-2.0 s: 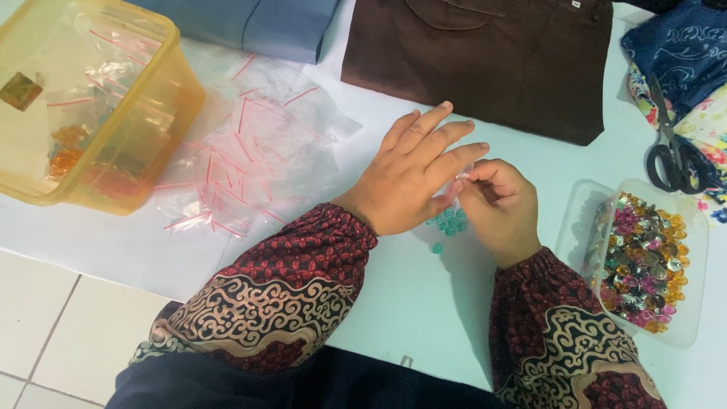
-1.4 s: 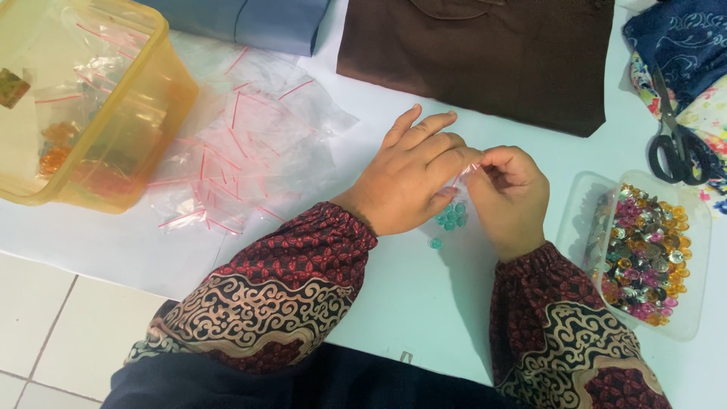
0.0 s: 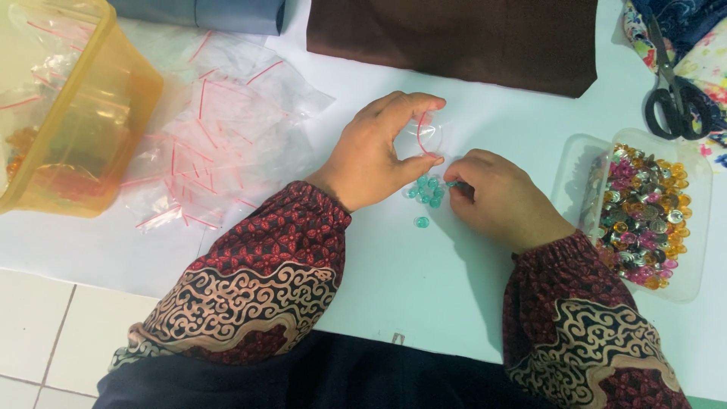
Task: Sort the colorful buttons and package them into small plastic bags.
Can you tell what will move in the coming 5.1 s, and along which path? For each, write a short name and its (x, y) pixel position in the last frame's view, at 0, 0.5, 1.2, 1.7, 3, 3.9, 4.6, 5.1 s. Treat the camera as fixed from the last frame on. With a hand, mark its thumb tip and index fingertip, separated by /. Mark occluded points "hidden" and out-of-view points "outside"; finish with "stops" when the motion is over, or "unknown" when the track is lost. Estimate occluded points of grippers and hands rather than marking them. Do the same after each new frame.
small clear zip bag with red seal: (424, 134) (426, 140) (431, 149) (451, 188) (430, 136) (434, 148) (442, 173) (437, 157)
teal buttons: (451, 184) (486, 173) (474, 169) (468, 170) hidden hidden hidden hidden
left hand: (433, 158)/(439, 105) (433, 162)/(444, 110) (434, 169)/(446, 116) (459, 210)/(479, 157) (443, 159)/(443, 104) (442, 170)/(451, 116) (452, 192)/(469, 141) (444, 179)/(455, 124)
right hand: (452, 190)/(448, 180) (472, 170)/(462, 162) (467, 168)/(461, 160) (472, 170)/(467, 172) (442, 196)/(423, 187) (471, 166)/(464, 156) (462, 167)/(463, 158) (491, 157)/(488, 145)

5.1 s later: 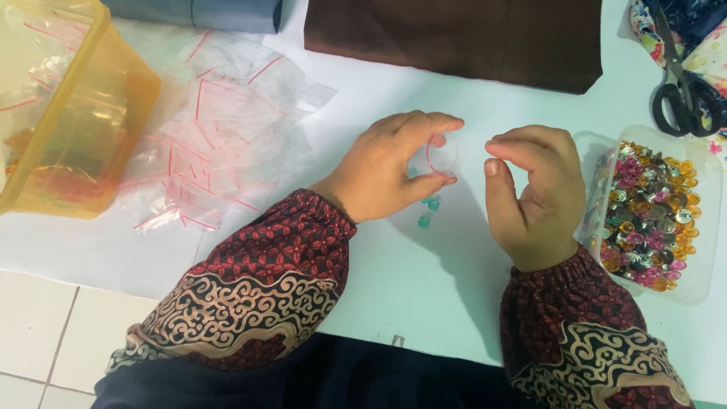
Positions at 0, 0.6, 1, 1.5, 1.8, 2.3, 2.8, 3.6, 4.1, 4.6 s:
small clear zip bag with red seal: (437, 157) (419, 121) (422, 125) (424, 128) (425, 129) (425, 130) (428, 132) (427, 135) (448, 171) (450, 171)
teal buttons: hidden (434, 203) (436, 200) (436, 196) hidden hidden hidden hidden (507, 159) hidden
left hand: (445, 179)/(455, 123) (436, 142)/(427, 88) (437, 146)/(431, 93) (438, 151)/(435, 97) (437, 150)/(436, 98) (438, 152)/(436, 98) (440, 154)/(438, 100) (439, 157)/(440, 103) (448, 191)/(469, 147) (451, 193)/(469, 148)
right hand: (492, 157)/(488, 145) (452, 194)/(432, 191) (434, 212)/(424, 193) (441, 206)/(426, 191) (447, 203)/(424, 196) (455, 210)/(435, 208) (446, 217)/(423, 210) (440, 219)/(447, 227) (506, 164)/(520, 156) (480, 175)/(476, 167)

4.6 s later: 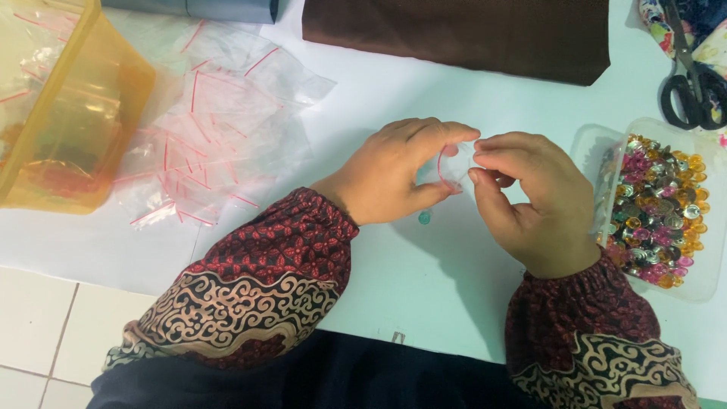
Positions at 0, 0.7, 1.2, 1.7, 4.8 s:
small clear zip bag with red seal: (452, 165) (421, 109) (426, 120) (449, 169) (496, 190)
teal buttons: hidden (413, 187) (413, 187) hidden (521, 183)
left hand: (453, 187)/(472, 141) (439, 136)/(431, 77) (440, 149)/(438, 84) (456, 190)/(475, 140) (506, 219)/(509, 161)
right hand: (483, 168)/(479, 160) (422, 216)/(419, 189) (470, 169)/(468, 160) (474, 170)/(478, 150) (535, 200)/(519, 193)

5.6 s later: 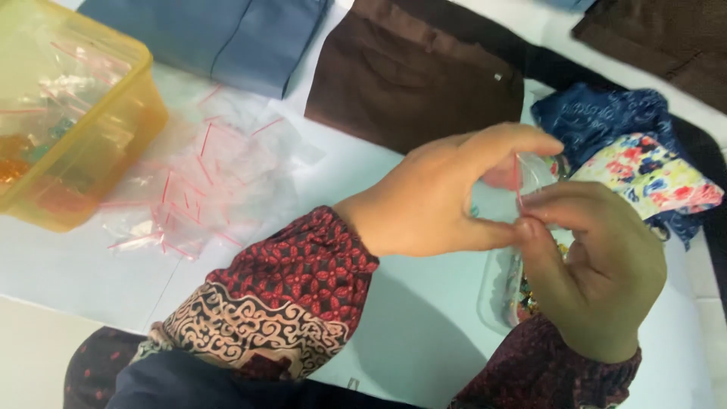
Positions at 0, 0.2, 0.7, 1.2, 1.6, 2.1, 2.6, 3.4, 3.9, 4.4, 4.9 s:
small clear zip bag with red seal: (534, 182) (549, 186) (562, 165) (585, 171) (588, 139) (579, 129) (581, 129) (614, 164) (585, 149) (427, 227) (422, 225)
left hand: (528, 236)/(556, 153) (502, 226)/(522, 173) (522, 189)/(521, 191) (524, 195)/(524, 201) (518, 194)/(480, 199) (522, 192)/(529, 186) (518, 174)/(530, 177) (532, 205)/(519, 207) (526, 198)/(530, 203) (417, 235)/(418, 231) (408, 227)/(414, 224)
right hand: (530, 209)/(529, 216) (553, 211)/(553, 207) (530, 199)/(527, 188) (517, 207)/(528, 182) (552, 195)/(554, 184) (533, 200)/(525, 197) (540, 204)/(526, 183) (549, 205)/(545, 193) (545, 202)/(542, 181) (424, 237)/(426, 236) (424, 237)/(422, 238)

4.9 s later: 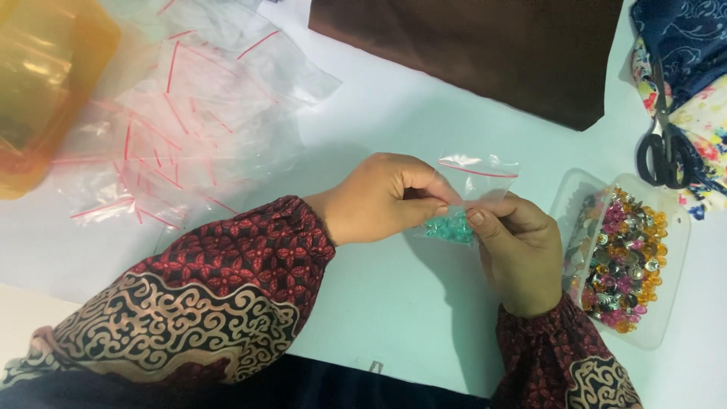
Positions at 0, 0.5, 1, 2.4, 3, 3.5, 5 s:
small clear zip bag with red seal: (466, 199) (434, 218) (427, 223) (428, 227) (427, 222) stops
left hand: (448, 203)/(456, 201) (423, 209)/(426, 209) (420, 209)/(423, 211) (426, 196)/(437, 199) (424, 185)/(431, 189) (426, 187)/(430, 191) (427, 202)/(426, 207)
right hand: (466, 212)/(465, 213) (437, 226)/(440, 229) (438, 230)/(439, 226) (457, 209)/(454, 209) (471, 203)/(456, 204) (473, 201)/(458, 206) (469, 208)/(455, 202)

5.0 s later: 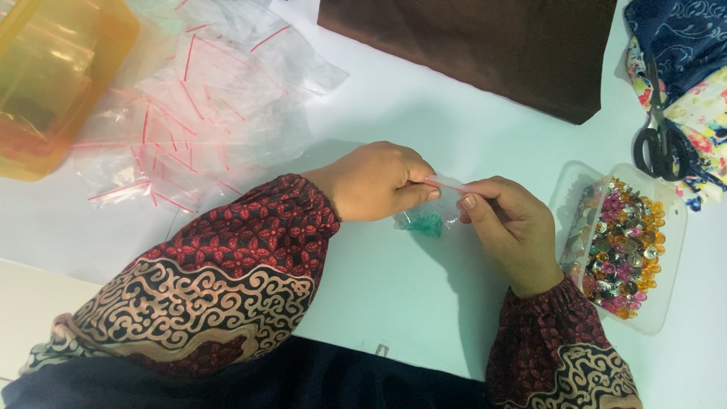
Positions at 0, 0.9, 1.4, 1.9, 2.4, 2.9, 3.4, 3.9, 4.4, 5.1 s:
right hand: (472, 194)/(459, 189) (457, 202)/(453, 202) (453, 201)/(452, 206) (451, 204)/(450, 205) (452, 204)/(453, 203) (452, 211)/(452, 207) (461, 198)/(462, 189) (458, 200)/(456, 195) stops

